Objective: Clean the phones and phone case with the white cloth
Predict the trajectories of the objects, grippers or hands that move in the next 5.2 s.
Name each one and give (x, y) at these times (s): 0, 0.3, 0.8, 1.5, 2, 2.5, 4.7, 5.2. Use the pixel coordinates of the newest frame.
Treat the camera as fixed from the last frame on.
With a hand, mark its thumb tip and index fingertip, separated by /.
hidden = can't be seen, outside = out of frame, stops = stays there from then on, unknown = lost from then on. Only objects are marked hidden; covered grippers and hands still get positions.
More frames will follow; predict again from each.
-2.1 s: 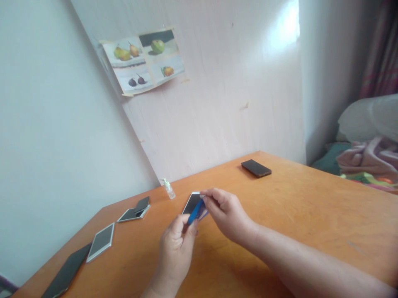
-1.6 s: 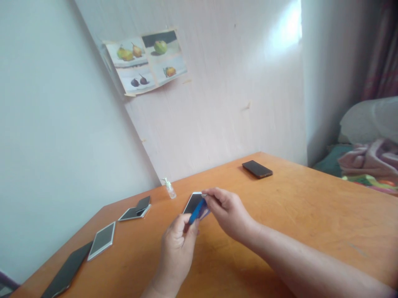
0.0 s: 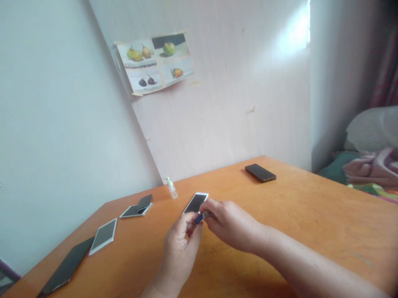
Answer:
blue phone case: (200, 218) (198, 216) (200, 216) (204, 224) (206, 225) (202, 231) (209, 215) (206, 216)
white cloth: (206, 214) (212, 200) (210, 195) (216, 208) hidden hidden hidden hidden
left hand: (201, 226)/(200, 217) (201, 222)/(200, 218) (201, 225)/(205, 220) (204, 231)/(205, 228) (203, 234)/(202, 236) (201, 235)/(199, 247) (201, 240)/(203, 245) (200, 236)/(202, 246)
right hand: (211, 218)/(203, 218) (213, 206)/(209, 206) (214, 200)/(206, 195) (214, 203)/(211, 208) (217, 202)/(213, 205) (210, 216)/(209, 218) (198, 238)/(193, 239) (200, 233)/(197, 236)

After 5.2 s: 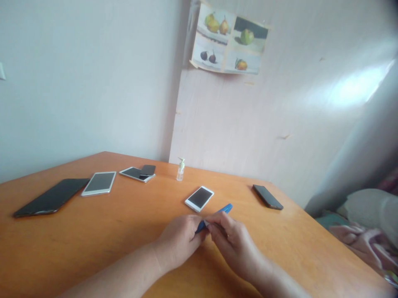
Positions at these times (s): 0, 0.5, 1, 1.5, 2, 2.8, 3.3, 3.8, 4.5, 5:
blue phone case: (220, 213) (211, 220) (217, 219) (219, 218) (222, 218) (226, 217) (214, 196) (232, 208) (244, 222) (255, 234)
white cloth: hidden hidden (222, 209) (213, 211) (217, 219) (230, 214) (203, 239) (203, 239) (191, 229) (191, 230)
left hand: (210, 229)/(206, 238) (209, 227)/(203, 237) (208, 225)/(209, 223) (209, 225)/(211, 222) (209, 224)/(210, 222) (209, 219)/(207, 222) (197, 203)/(195, 208) (200, 225)/(213, 212) (188, 223)/(188, 228) (193, 206)/(186, 196)
right hand: (214, 226)/(208, 227) (220, 215)/(215, 215) (223, 208)/(220, 209) (216, 212)/(214, 215) (222, 222)/(220, 223) (230, 208)/(230, 212) (210, 221)/(206, 222) (223, 206)/(220, 209) (230, 212)/(232, 216) (235, 206)/(235, 203)

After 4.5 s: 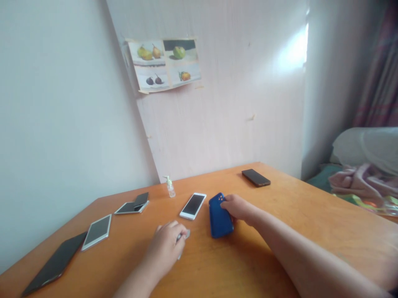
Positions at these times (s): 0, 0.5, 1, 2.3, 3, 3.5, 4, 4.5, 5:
blue phone case: (220, 216) (231, 222) stops
white smartphone: (193, 205) (193, 205) (195, 203) (201, 198) (213, 214) (213, 216) (215, 217) (213, 220) (214, 221)
white cloth: (183, 241) (170, 241) stops
left hand: (184, 236)/(187, 239) (186, 218)/(179, 211) (198, 213)/(189, 209) (195, 203)/(199, 204) (217, 222)/(204, 218) (218, 225)/(206, 223) (226, 229)/(210, 227) (205, 231)/(203, 224) (207, 236)/(207, 227)
right hand: (222, 208)/(224, 211) (225, 200)/(226, 197) (223, 201)/(224, 199) (226, 194)/(224, 191) (222, 193)/(222, 192) (218, 193)/(218, 191) (217, 193)/(217, 193) (218, 203)/(217, 194) (218, 206)/(217, 195)

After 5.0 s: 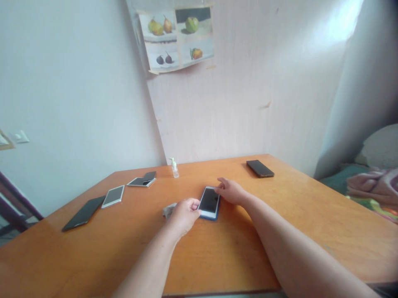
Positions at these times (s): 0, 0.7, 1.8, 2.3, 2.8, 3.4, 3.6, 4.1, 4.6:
blue phone case: (211, 218) (211, 216) (201, 208) (202, 209) (197, 201) (201, 197) (202, 199) (202, 192) (200, 188)
white smartphone: (210, 202) (211, 202) (202, 206) (203, 207) (198, 200) (203, 197) (204, 199) (204, 192) (202, 187)
left hand: (201, 212)/(202, 205) (205, 200)/(203, 202) (199, 184)/(200, 184) (201, 183)/(202, 183) (191, 179)/(189, 179) (192, 181)/(191, 181) (196, 184)/(196, 183) (194, 180)/(192, 180) (190, 178)/(188, 178)
right hand: (216, 189)/(217, 180) (219, 190)/(222, 194) (210, 181)/(213, 187) (208, 183)/(209, 188) (204, 183)/(206, 194) (209, 190)/(210, 195) (210, 191)/(210, 195) (210, 183)/(213, 185) (212, 178)/(213, 183)

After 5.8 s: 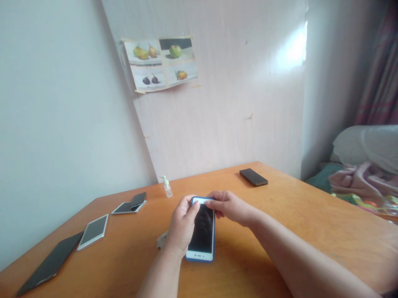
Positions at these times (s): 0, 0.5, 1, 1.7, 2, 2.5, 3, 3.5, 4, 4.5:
blue phone case: (202, 232) (203, 226) (207, 233) (197, 202) (197, 201) (201, 204) (200, 227) (198, 225) (190, 221) (197, 216)
white smartphone: (201, 229) (203, 223) (206, 231) (202, 220) (201, 215) (202, 207) (200, 226) (197, 222) (189, 219) (198, 212)
left hand: (200, 202)/(201, 199) (196, 200)/(196, 197) (201, 202)/(200, 200) (198, 203)/(194, 200) (198, 206)/(194, 198) (205, 210)/(202, 202) (190, 200)/(188, 197) (186, 197)/(184, 196) (176, 197)/(174, 197) (187, 202)/(186, 205)
right hand: (206, 203)/(207, 208) (206, 199)/(211, 207) (203, 203)/(209, 210) (206, 202)/(202, 196) (206, 202)/(203, 196) (208, 194)/(210, 204) (201, 203)/(201, 209) (199, 209)/(206, 218) (199, 217)/(205, 227) (207, 205)/(211, 214)

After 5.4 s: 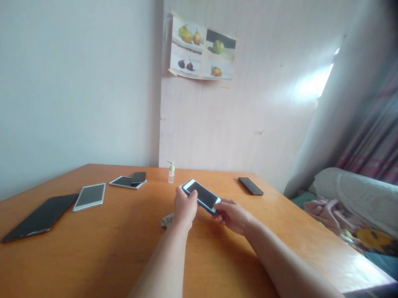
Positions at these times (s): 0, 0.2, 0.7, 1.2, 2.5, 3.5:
blue phone case: (201, 199) (201, 201) (202, 202) (215, 191) (252, 182) (248, 184)
white smartphone: (202, 195) (202, 197) (204, 199) (216, 188) (253, 180) (249, 181)
left hand: (195, 190)/(189, 186) (194, 192)/(188, 187) (198, 193)/(192, 191) (207, 195)/(203, 197) (216, 209)/(213, 213) (216, 209)/(213, 213)
right hand: (214, 206)/(214, 207) (214, 204)/(212, 201) (207, 212)/(212, 195) (220, 198)/(226, 184) (251, 183)/(261, 181) (247, 184)/(258, 182)

